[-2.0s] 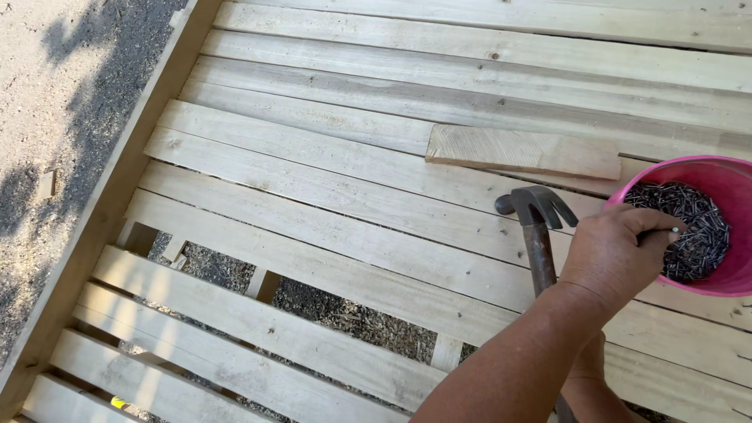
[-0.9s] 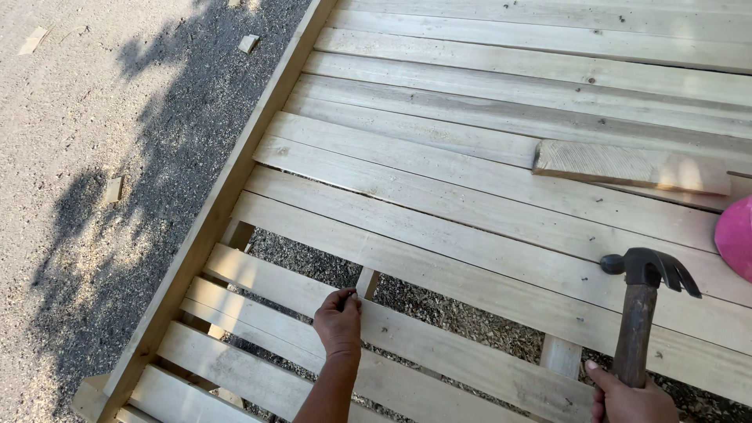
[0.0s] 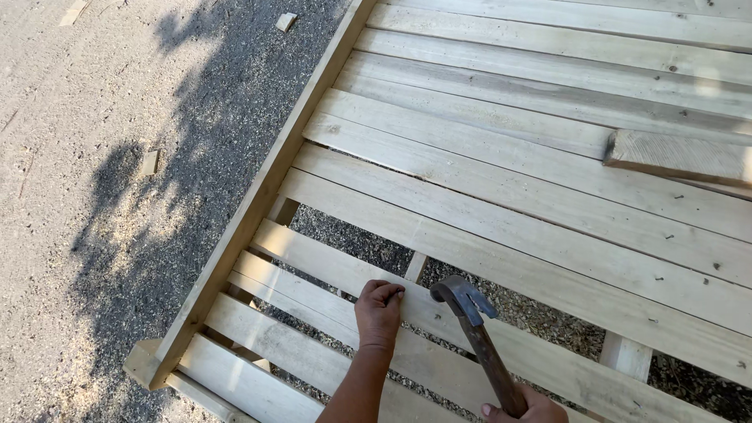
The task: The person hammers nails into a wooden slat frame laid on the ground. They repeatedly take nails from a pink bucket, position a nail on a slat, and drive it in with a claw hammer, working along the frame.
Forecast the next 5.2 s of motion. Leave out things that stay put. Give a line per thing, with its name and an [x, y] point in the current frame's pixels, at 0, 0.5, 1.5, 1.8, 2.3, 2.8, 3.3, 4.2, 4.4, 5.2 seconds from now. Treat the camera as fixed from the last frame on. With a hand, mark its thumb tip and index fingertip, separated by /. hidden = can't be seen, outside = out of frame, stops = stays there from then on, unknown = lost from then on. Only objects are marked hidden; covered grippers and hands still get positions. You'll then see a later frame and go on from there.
claw hammer: [479, 335] [478, 332] [480, 304] [488, 279] [489, 294] [565, 293] [664, 321] [637, 407] [634, 407] [639, 387]
small steel nail: [399, 293] [410, 277] [410, 257] hidden hidden hidden hidden [463, 342] stops
left hand: [399, 292]/[400, 288] [412, 282]/[414, 279] [409, 275]/[415, 268] [409, 271]/[417, 266] [404, 270]/[412, 267] [439, 238]/[441, 237] [600, 231]/[604, 230] [725, 290]/[716, 277] [732, 294]/[730, 290] outside
right hand: [482, 403]/[500, 387] [484, 389]/[498, 381] [499, 356]/[513, 341] [507, 339]/[521, 328] [501, 356]/[514, 347] [548, 358]/[562, 364] [633, 380]/[646, 402] [613, 415]/[623, 422] [618, 422]/outside outside

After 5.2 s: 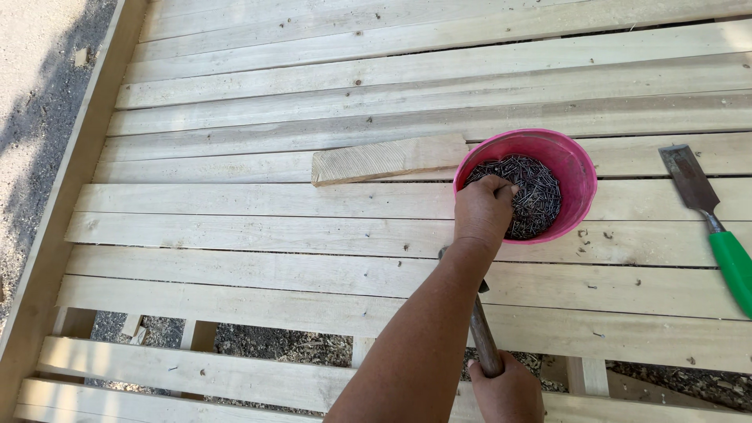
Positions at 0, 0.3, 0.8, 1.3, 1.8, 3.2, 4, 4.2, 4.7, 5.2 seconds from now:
claw hammer: [479, 320] [482, 321] [501, 309] [508, 282] [355, 341] [384, 351] [356, 339] [349, 338] [360, 344] [365, 321]
small steel nail: [513, 190] [512, 198] [488, 211] [326, 288] [199, 347] [188, 381] [209, 371] [211, 368] [197, 371] [208, 366]
left hand: [516, 187]/[512, 188] [508, 195]/[511, 191] [492, 199]/[496, 193] [368, 258]/[377, 252] [253, 312]/[258, 301] [279, 328]/[281, 324] [298, 324]/[297, 321] [299, 322]/[299, 320] [282, 326]/[283, 324] [288, 326]/[290, 324]
right hand: [473, 363]/[487, 361] [475, 363]/[487, 369] [499, 354]/[511, 359] [484, 349]/[496, 365] [372, 413]/[394, 405] [406, 408]/[421, 396] [366, 406]/[392, 398] [361, 402]/[386, 394] [359, 398]/[383, 379] [366, 392]/[391, 389]

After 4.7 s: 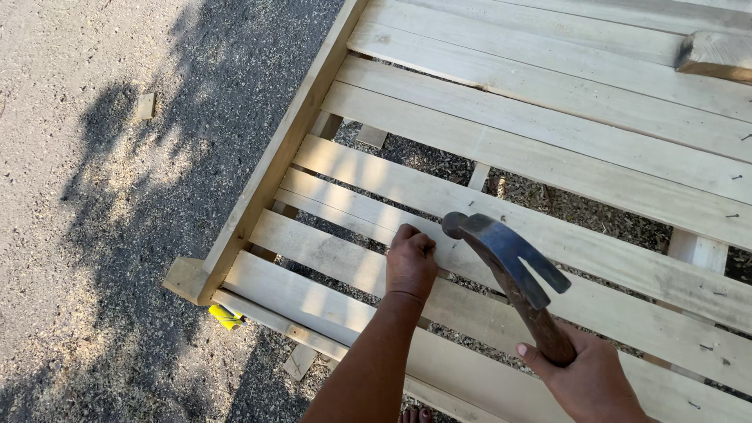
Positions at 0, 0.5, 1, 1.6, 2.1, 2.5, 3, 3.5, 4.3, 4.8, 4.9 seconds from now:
claw hammer: [523, 294] [526, 274] [492, 289] [506, 273] [734, 273] [726, 286] [709, 293] [728, 293] [746, 286] outside outside
pink bucket of nails: outside outside outside outside outside outside [707, 164] outside stops
left hand: [429, 248]/[431, 246] [430, 250]/[433, 249] [425, 259]/[427, 258] [442, 218]/[441, 218] [661, 181]/[662, 180] outside [690, 200]/[694, 187] [720, 181]/[718, 180] [692, 186]/[706, 182] [704, 180]/[709, 157] [701, 179]/[704, 161]
right hand: [516, 344]/[535, 336] [514, 342]/[534, 350] [501, 350]/[517, 354] [513, 342]/[525, 347] [694, 335]/[712, 364] [690, 341]/[697, 367] [680, 347]/[688, 365] [691, 347]/[697, 370] [704, 340]/[717, 369] [708, 348]/[718, 377] [709, 354]/[716, 382]

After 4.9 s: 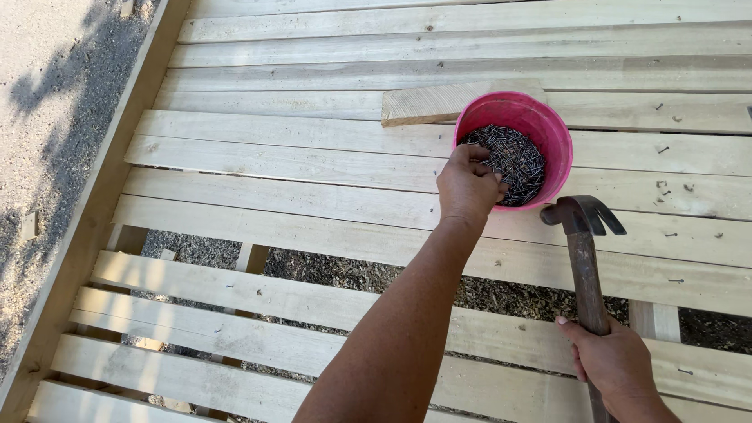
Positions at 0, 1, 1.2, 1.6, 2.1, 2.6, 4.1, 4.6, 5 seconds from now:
claw hammer: [584, 258] [362, 329] [367, 348] [380, 338] [378, 337] [365, 339] [378, 327] [409, 288] [509, 269]
small steel nail: [493, 174] [203, 338] [203, 366] [197, 375] [187, 380] [190, 381] [198, 376] stops
left hand: [495, 174]/[495, 157] [280, 299]/[282, 295] [289, 320]/[290, 314] [297, 322]/[297, 319] [297, 325]/[296, 320] [299, 326]/[300, 321] [301, 328]/[303, 327] [310, 277]/[310, 276] [400, 216]/[402, 214]
right hand: [560, 322]/[571, 346] [382, 396]/[404, 389] [393, 405]/[411, 391] [404, 400]/[424, 387] [398, 398]/[418, 383] [388, 398]/[408, 386] [413, 394]/[422, 377] [425, 363]/[436, 358] [512, 348]/[526, 359]

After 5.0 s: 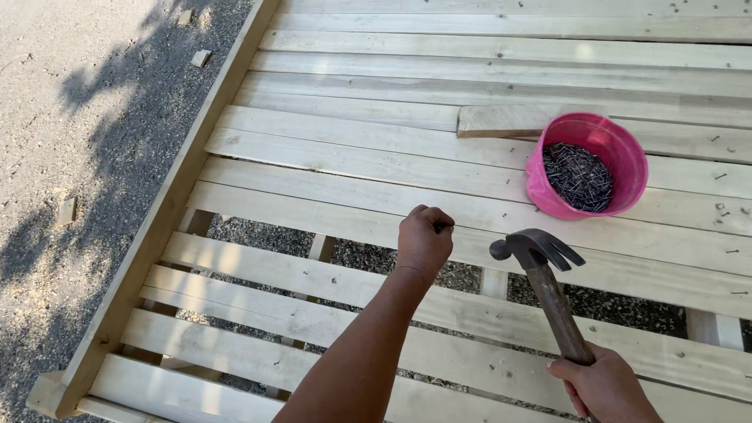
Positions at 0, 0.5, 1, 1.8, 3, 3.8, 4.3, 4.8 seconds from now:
claw hammer: [548, 288] [602, 294] [556, 291] [463, 314] [450, 326] [448, 352] [421, 394] [410, 401]
pink bucket of nails: [585, 167] [553, 179] [494, 177] [384, 276] [360, 300] stops
small steel nail: hidden hidden hidden hidden [396, 284] [319, 334] [337, 359] [346, 365]
left hand: [449, 228]/[451, 227] [530, 235]/[532, 234] [475, 237]/[476, 236] [399, 293]/[405, 274] [383, 285]/[393, 279] [320, 317]/[323, 315] [335, 354]/[337, 351] [342, 362]/[343, 362]
right hand: [550, 366]/[565, 378] [596, 370]/[608, 383] [555, 367]/[568, 372] [458, 392]/[469, 395] [443, 403]/[453, 414] outside outside outside

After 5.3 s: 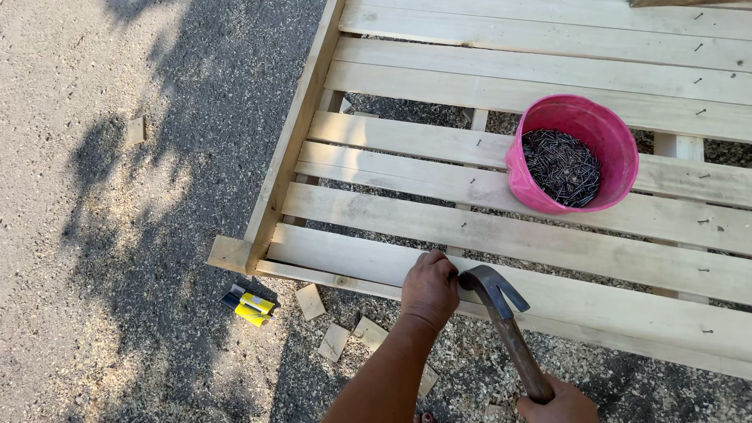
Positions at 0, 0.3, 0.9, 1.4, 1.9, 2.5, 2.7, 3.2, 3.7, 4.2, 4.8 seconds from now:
claw hammer: [505, 325] [508, 327] [508, 324] [513, 321] [517, 328] [508, 324] [514, 317] [526, 296] [513, 315] stops
small steel nail: [456, 277] [457, 275] [456, 274] [460, 271] [453, 275] [456, 272] [453, 266] [455, 264] [456, 263] [456, 262] [463, 274]
left hand: [454, 276]/[453, 276] [455, 275]/[455, 277] [453, 276]/[452, 276] [457, 273]/[456, 275] [453, 275]/[452, 276] [452, 275]/[451, 276] [447, 272]/[447, 269] [439, 264]/[437, 251] [447, 255]/[452, 251] [453, 262]/[453, 259] [456, 270]/[457, 268]
right hand: [519, 396]/[526, 383] [519, 394]/[526, 376] [513, 390]/[523, 373] [521, 385]/[531, 367] [520, 389]/[526, 375] [523, 392]/[530, 372] [527, 388]/[537, 368] [525, 371]/[536, 357] [522, 389]/[533, 373] stops

